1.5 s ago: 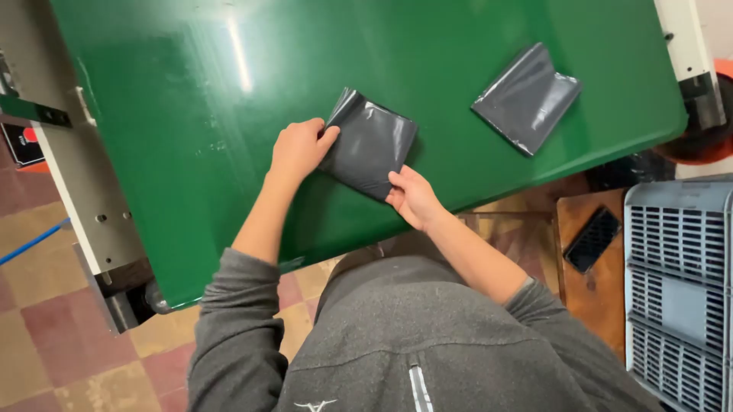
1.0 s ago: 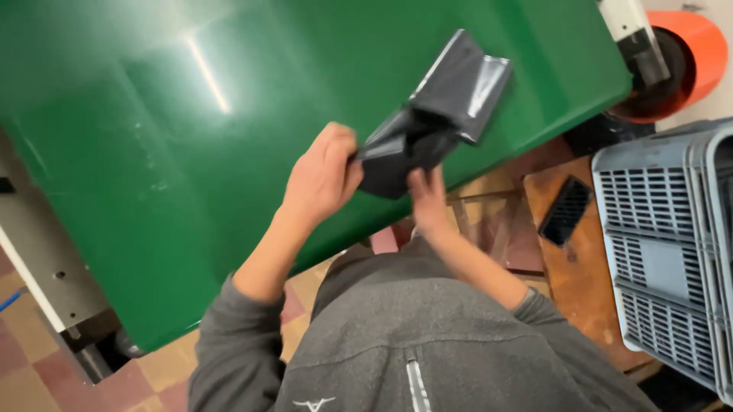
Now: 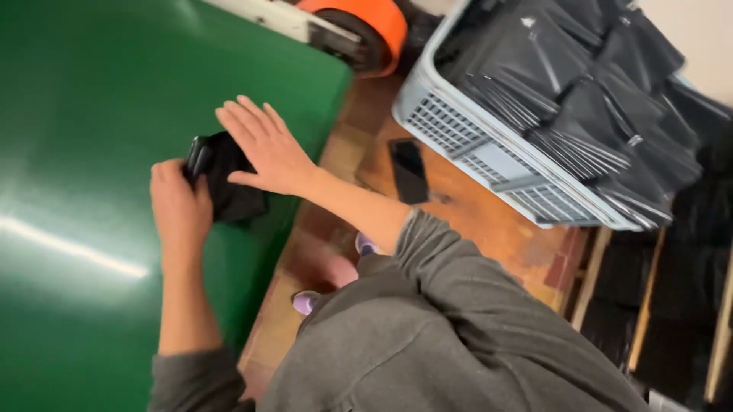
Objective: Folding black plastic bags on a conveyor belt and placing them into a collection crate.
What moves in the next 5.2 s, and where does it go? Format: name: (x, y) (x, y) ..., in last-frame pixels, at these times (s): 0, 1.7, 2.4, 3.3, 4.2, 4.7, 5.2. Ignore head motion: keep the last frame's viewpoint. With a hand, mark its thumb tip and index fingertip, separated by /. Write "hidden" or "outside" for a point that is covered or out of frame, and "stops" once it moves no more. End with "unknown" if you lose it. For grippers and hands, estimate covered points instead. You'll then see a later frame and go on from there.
black plastic bag: hidden outside outside outside (110, 322) (118, 350) (134, 350)
left hand: (201, 177)/(183, 164) (356, 234)/(347, 223) (202, 395)/(149, 402) outside outside outside/(71, 373) outside
right hand: (230, 180)/(221, 109) (582, 74)/(593, 57) (203, 366)/(157, 365) (207, 361)/(195, 364) (80, 252)/(59, 240) (155, 316)/(138, 324) (188, 336)/(163, 342)

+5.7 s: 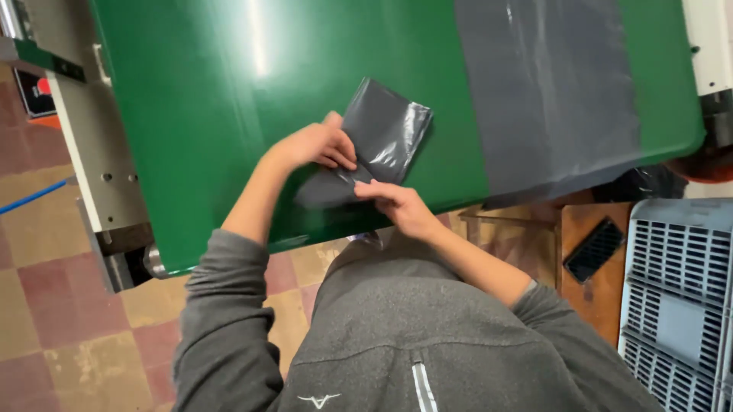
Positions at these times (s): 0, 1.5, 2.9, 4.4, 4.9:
black plastic bag: (372, 140) (363, 135) (363, 135) (363, 135) (401, 134)
black plastic bag: (550, 92) (521, 69) (503, 81) (554, 100) (401, 111)
left hand: (344, 131)/(350, 155) (539, 101)/(541, 94) (420, 24)/(448, 39) (545, 70)/(538, 65) (371, 103)/(355, 99)
right hand: (384, 208)/(365, 198) (701, 106)/(714, 85) (612, 73)/(610, 64) (576, 125)/(573, 121) (426, 127)/(429, 103)

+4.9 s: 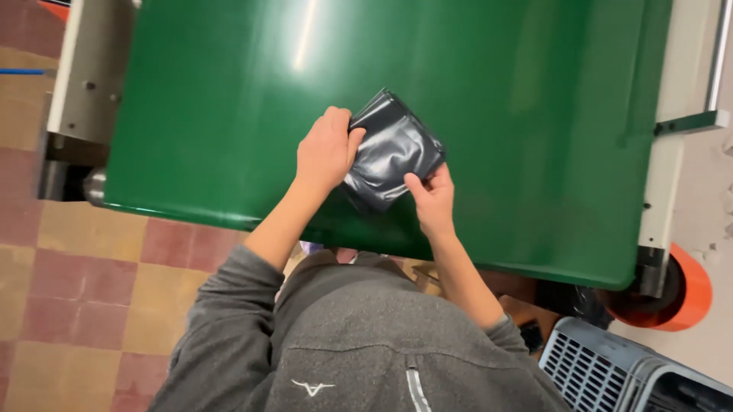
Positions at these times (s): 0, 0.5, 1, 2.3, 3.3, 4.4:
black plastic bag: (384, 172) (367, 168) (396, 199) outside hidden hidden
black plastic bag: (392, 147) (365, 155) (416, 199) outside hidden hidden
black plastic bag: hidden hidden hidden hidden (508, 184) (454, 150)
left hand: (367, 134)/(353, 122) (346, 136)/(331, 118) (393, 198)/(412, 181) (499, 373)/(515, 366) (417, 284)/(433, 271) (406, 191)/(407, 183)
right hand: (410, 176)/(421, 155) (373, 172)/(397, 153) (418, 209)/(465, 178) outside outside (624, 223)/(576, 211)

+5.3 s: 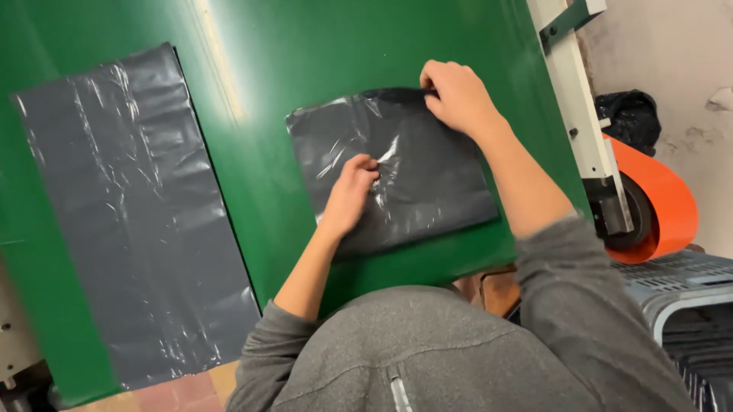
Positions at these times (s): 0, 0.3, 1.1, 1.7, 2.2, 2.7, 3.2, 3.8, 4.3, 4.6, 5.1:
black plastic bag: (395, 172) (407, 203) (433, 216) (429, 216) (426, 201) stops
black plastic bag: (137, 217) (137, 217) (137, 217) (137, 217) (175, 242) (191, 235) (207, 189) (195, 188) (197, 218) (191, 233) (228, 249)
left hand: (367, 177)/(366, 158) (291, 190)/(338, 179) (421, 256)/(415, 253) (398, 224)/(372, 210) (220, 385)/(171, 361) (150, 399)/(147, 394) (60, 180)/(59, 167) (107, 170)/(89, 156) (52, 221)/(116, 204) (120, 289)/(85, 268) (188, 270)/(196, 276)
right hand: (434, 106)/(434, 95) (480, 219)/(475, 212) (417, 285)/(404, 271) (450, 265)/(454, 260) (262, 373)/(231, 364) (274, 338)/(265, 336) (219, 148)/(224, 145) (206, 133)/(202, 115) (226, 242)/(209, 238) (233, 260)/(219, 255) (217, 313)/(197, 303)

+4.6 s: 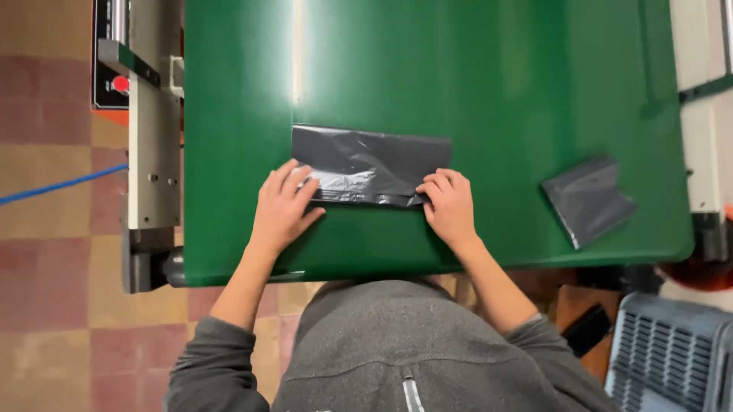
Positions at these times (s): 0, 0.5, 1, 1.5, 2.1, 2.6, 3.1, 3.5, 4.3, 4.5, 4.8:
black plastic bag: (588, 201) (588, 201) (588, 201) (588, 201) (589, 204) (587, 228) outside outside hidden hidden hidden
black plastic bag: (370, 167) (399, 195) (406, 175) (513, 214) (603, 198) (621, 231) outside outside outside hidden hidden
black plastic bag: hidden hidden hidden hidden hidden hidden hidden hidden (697, 187) (697, 187) (618, 198)
left hand: (321, 202)/(304, 169) (383, 199)/(377, 209) (387, 155)/(376, 145) (501, 196)/(506, 189) (595, 168)/(583, 160) (622, 202)/(628, 188) outside outside (592, 323)/(607, 300) (520, 282)/(534, 255) (475, 268)/(481, 256)
right hand: (428, 200)/(421, 190) (391, 252)/(378, 236) (419, 195)/(417, 194) (500, 234)/(535, 222) (614, 217)/(667, 208) (637, 243)/(718, 216) outside outside outside outside (588, 301)/(614, 267)

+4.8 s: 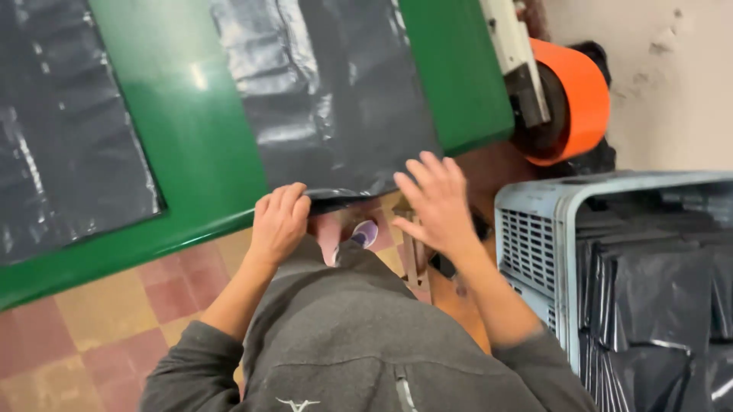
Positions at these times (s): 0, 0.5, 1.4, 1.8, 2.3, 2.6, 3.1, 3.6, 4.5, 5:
black plastic bag: (326, 92) (269, 52) (343, 48) (325, 55) (325, 92) (347, 117) (369, 124) (362, 140) stops
black plastic bag: (66, 126) (66, 126) (66, 126) (66, 126) (66, 126) (66, 126) (66, 126) (66, 126) (54, 174) (117, 187)
left hand: (308, 212)/(306, 198) (268, 165)/(268, 147) outside (245, 29)/(297, 38) (272, 128)/(243, 103) (304, 169)/(298, 166) (337, 107)/(323, 107) (192, 174)/(161, 161) (88, 293)/(72, 287) outside
right hand: (404, 221)/(411, 179) (432, 123)/(426, 109) (380, 0)/outside (375, 3)/outside (395, 110)/(385, 98) (329, 171)/(316, 146) (388, 146)/(383, 143) (278, 194)/(274, 174) (112, 271)/(102, 267) (188, 206)/(192, 203)

